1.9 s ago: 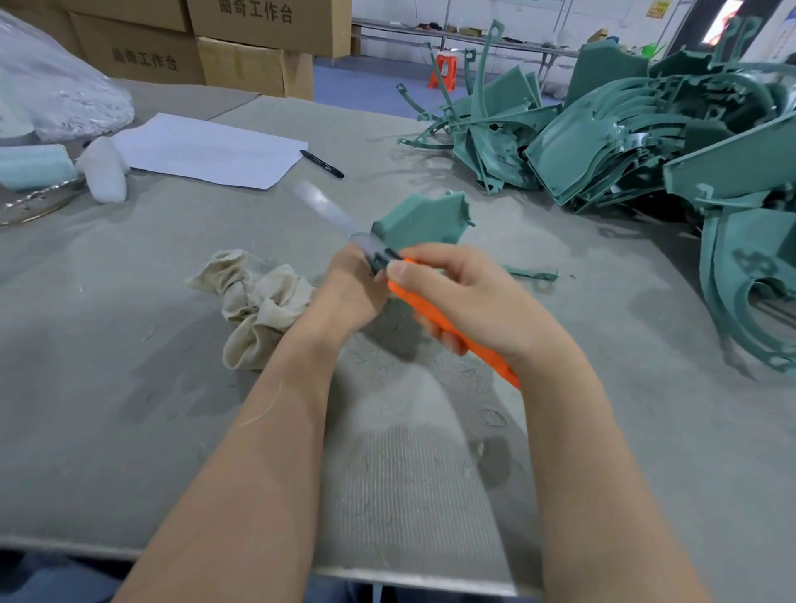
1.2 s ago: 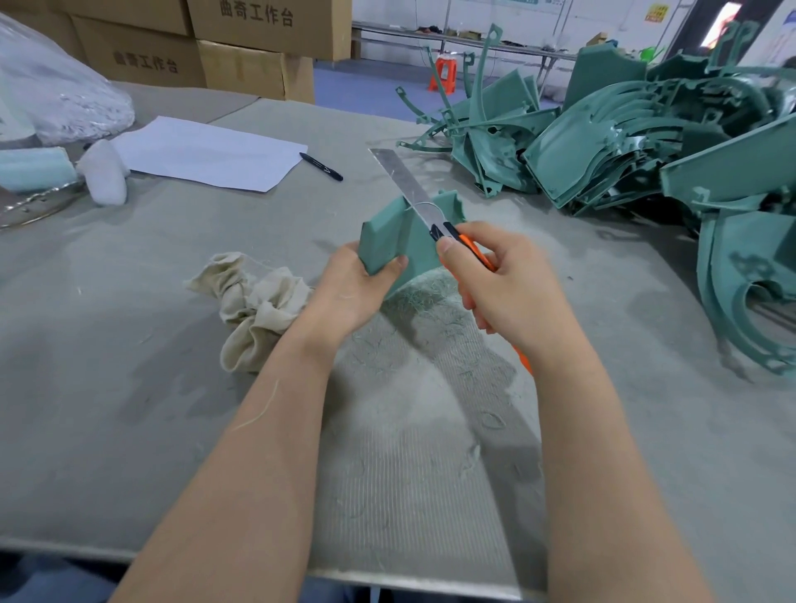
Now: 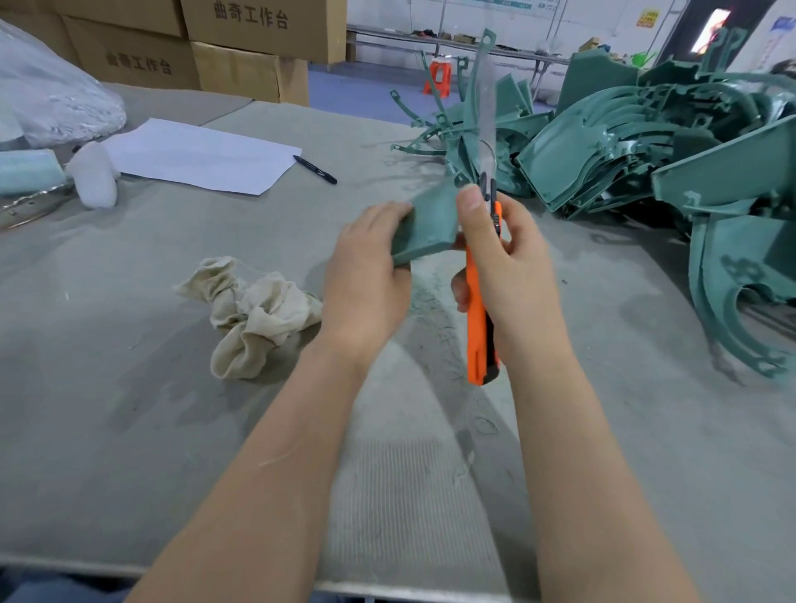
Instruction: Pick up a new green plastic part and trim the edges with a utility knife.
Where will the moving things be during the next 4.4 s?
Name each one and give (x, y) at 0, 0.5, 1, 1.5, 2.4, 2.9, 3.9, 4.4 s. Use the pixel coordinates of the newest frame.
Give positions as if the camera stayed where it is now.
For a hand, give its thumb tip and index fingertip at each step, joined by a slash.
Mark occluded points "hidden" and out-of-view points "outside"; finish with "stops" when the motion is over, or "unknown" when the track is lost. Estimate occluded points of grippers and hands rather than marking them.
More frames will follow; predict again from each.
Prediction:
green plastic part with long curved arm: (432, 221) (423, 244) (352, 212) (356, 218) (350, 205) (345, 204) (330, 187) (331, 190)
orange utility knife: (485, 236) (537, 231) (505, 244) (491, 253) (490, 247) (479, 255) (471, 249) (455, 258)
left hand: (384, 258)/(412, 211) (385, 210)/(399, 223) (336, 201)/(342, 199) (337, 205)/(344, 201) (330, 193)/(330, 182) (321, 191)/(322, 181) (290, 184)/(317, 172) (295, 184)/(323, 177)
right hand: (457, 189)/(460, 214) (489, 243)/(495, 235) (494, 210)/(493, 268) (472, 222)/(484, 280) (473, 223)/(483, 281) (462, 230)/(476, 288) (448, 225)/(464, 281) (433, 236)/(459, 293)

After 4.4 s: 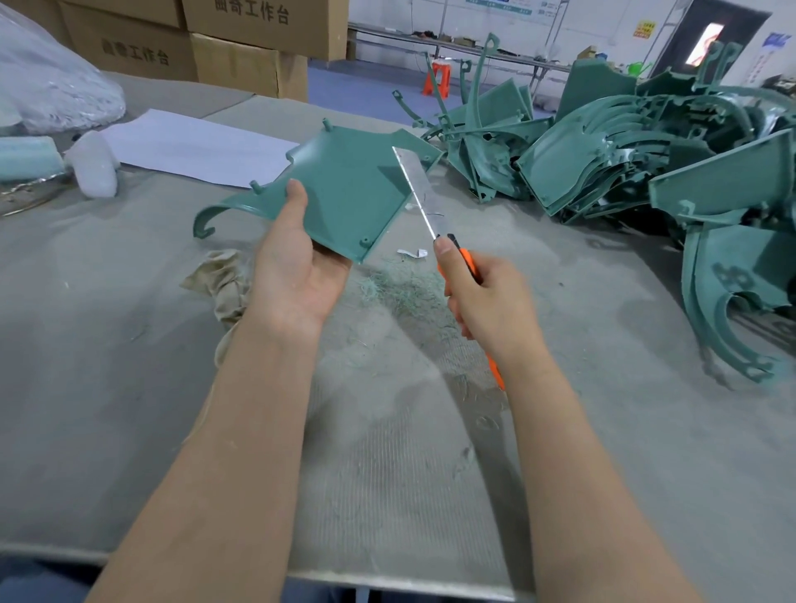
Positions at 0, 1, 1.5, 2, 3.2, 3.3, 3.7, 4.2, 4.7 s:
green plastic part with long curved arm: (338, 188) (479, 223) (352, 203) (379, 201) (447, 227) (423, 220) (436, 220) (407, 199) (413, 198)
orange utility knife: (459, 259) (486, 338) (530, 275) (452, 264) (529, 263) (551, 245) (503, 247) (401, 276) (471, 248)
left hand: (302, 181)/(331, 174) (411, 212)/(456, 215) (321, 190)/(340, 190) (365, 222)/(407, 235) (422, 231)/(428, 221) (399, 225)/(399, 218) (392, 239)/(412, 233) (373, 233)/(396, 220) (379, 226)/(396, 217)
right hand: (438, 236)/(461, 293) (441, 302)/(440, 297) (496, 256)/(506, 266) (408, 236)/(401, 233) (504, 229)/(506, 245) (532, 213)/(523, 248) (504, 214)/(496, 270) (386, 258)/(412, 309) (467, 223)/(475, 284)

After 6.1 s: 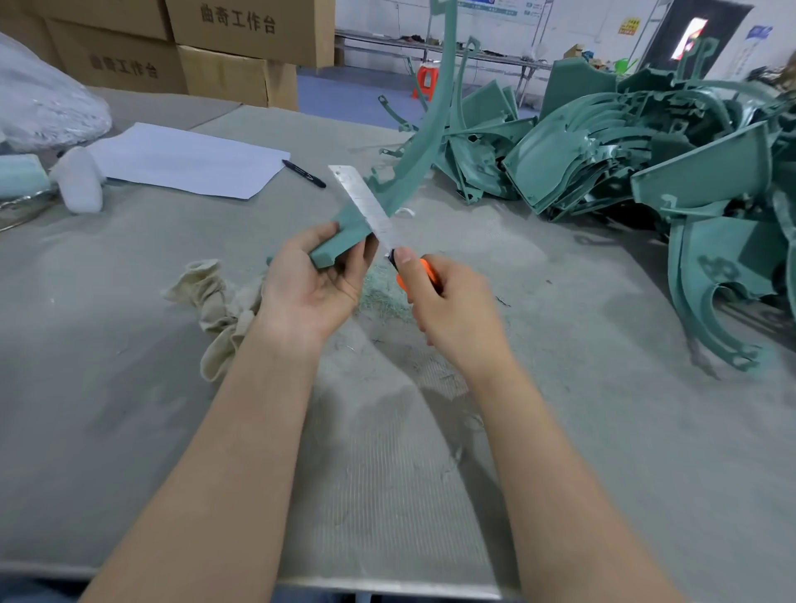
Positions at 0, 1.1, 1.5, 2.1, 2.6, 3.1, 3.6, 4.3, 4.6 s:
green plastic part with long curved arm: (392, 194) (358, 209) (391, 188) (397, 216) (396, 217) (404, 212) (399, 212) (391, 210) (400, 207)
orange utility knife: (410, 267) (433, 254) (497, 244) (512, 239) (491, 242) (420, 258) (487, 237) (426, 252) (367, 293)
left hand: (348, 222)/(369, 220) (339, 215)/(357, 207) (366, 188)/(391, 182) (358, 232)/(391, 225) (360, 238)/(391, 232) (368, 228)/(384, 233) (358, 230)/(398, 238) (353, 225)/(388, 234) (348, 235)/(382, 230)
right hand: (398, 243)/(418, 298) (393, 234)/(400, 270) (460, 233)/(468, 241) (518, 200)/(499, 264) (490, 208)/(486, 275) (397, 236)/(413, 293) (487, 207)/(478, 270) (410, 232)/(423, 289) (337, 283)/(383, 318)

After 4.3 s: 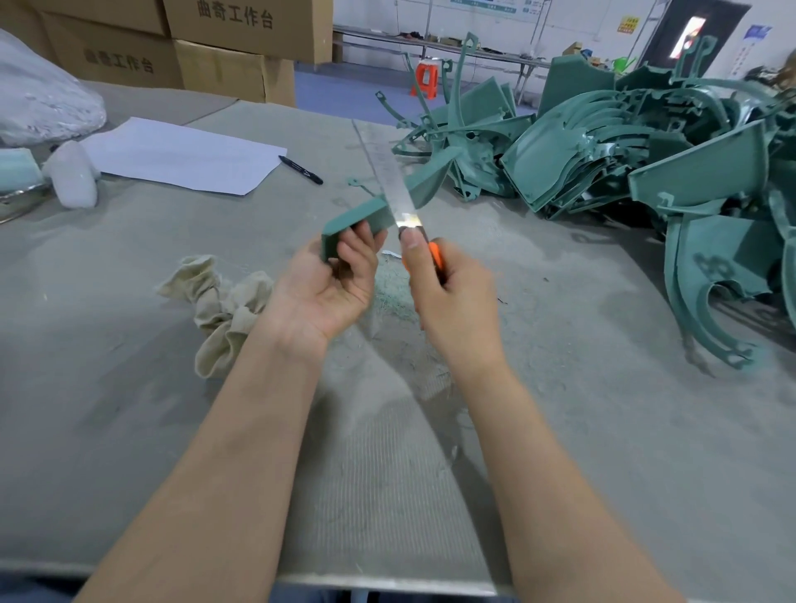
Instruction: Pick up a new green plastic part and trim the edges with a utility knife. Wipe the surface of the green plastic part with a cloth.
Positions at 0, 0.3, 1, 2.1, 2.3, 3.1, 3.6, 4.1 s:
green plastic part with long curved arm: (388, 206) (396, 203) (360, 138) (348, 190) (349, 216) (442, 210) (367, 194) (387, 220)
orange utility knife: (423, 249) (363, 289) (477, 323) (500, 349) stops
left hand: (350, 221)/(385, 231) (344, 231)/(379, 227) (345, 185)/(371, 191) (344, 200)/(360, 205) (344, 223)/(355, 220) (360, 203)/(402, 215) (338, 210)/(365, 203) (352, 218)/(365, 237)
right hand: (406, 228)/(420, 286) (333, 279)/(379, 315) (478, 282)/(490, 292) unknown

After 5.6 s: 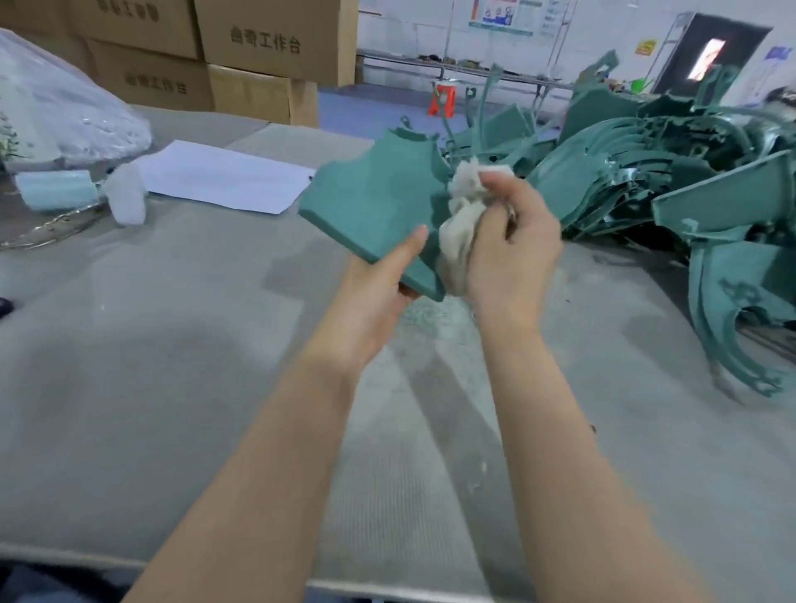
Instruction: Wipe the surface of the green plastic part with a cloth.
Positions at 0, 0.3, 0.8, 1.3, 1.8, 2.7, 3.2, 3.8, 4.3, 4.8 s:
green plastic part with long curved arm: (388, 199) (392, 223) (396, 226) (405, 229) (431, 268) (414, 248) (424, 262) (428, 233) (439, 226) (449, 270)
crumpled off-white cloth: (468, 221) (418, 216) (444, 233) (454, 269) (510, 276) (458, 277) (507, 272) (426, 245) (424, 247) (513, 274)
left hand: (417, 224)/(427, 210) (356, 212)/(422, 224) (364, 220)/(426, 233) (365, 223)/(428, 225) (404, 248)/(427, 251) (428, 251)/(432, 249) (423, 248)/(427, 247) (407, 250)/(430, 237) (401, 234)/(430, 233) (417, 241)/(444, 251)
right hand: (496, 207)/(476, 175) (415, 280)/(387, 236) (417, 281)/(395, 239) (457, 265)/(443, 235) (496, 246)/(485, 235) (459, 248)/(454, 237) (507, 234)/(499, 231) (425, 256)/(422, 228) (417, 262)/(432, 221) (526, 237)/(493, 263)

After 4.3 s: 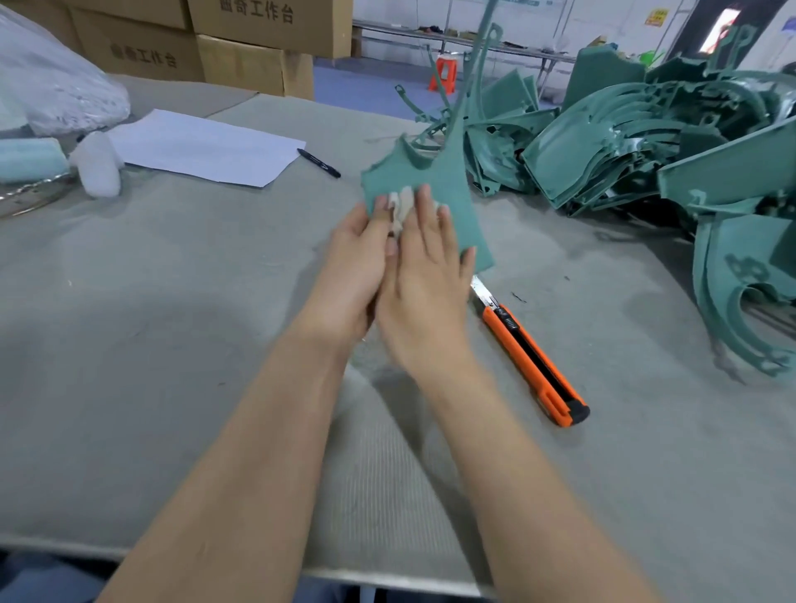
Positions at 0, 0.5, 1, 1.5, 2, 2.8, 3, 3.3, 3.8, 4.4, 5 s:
green plastic part with long curved arm: (425, 193) (436, 241) (446, 291) (464, 309) (476, 265) (427, 269) (404, 262) (416, 246) (347, 235) (315, 208) (298, 208)
crumpled off-white cloth: (404, 211) (501, 242) (514, 212) (539, 222) (575, 255) (537, 253) (532, 240) (541, 255) (481, 254) (512, 248) (507, 255)
left hand: (385, 203)/(416, 201) (401, 208)/(430, 219) (419, 276)/(434, 273) (416, 249)/(440, 268) (496, 264)/(498, 261) (382, 245)/(389, 247) (361, 242)/(367, 242) (348, 184)/(390, 215) (382, 237)/(390, 234) (353, 226)/(367, 219) (336, 225)/(348, 215)
right hand: (401, 232)/(419, 189) (520, 206)/(484, 234) (528, 203)/(495, 219) (570, 206)/(543, 203) (589, 250)/(569, 246) (586, 224)/(541, 231) (543, 224)/(534, 218) (578, 238)/(537, 243) (528, 212)/(484, 239) (538, 212)/(504, 240) (550, 217)/(513, 240)

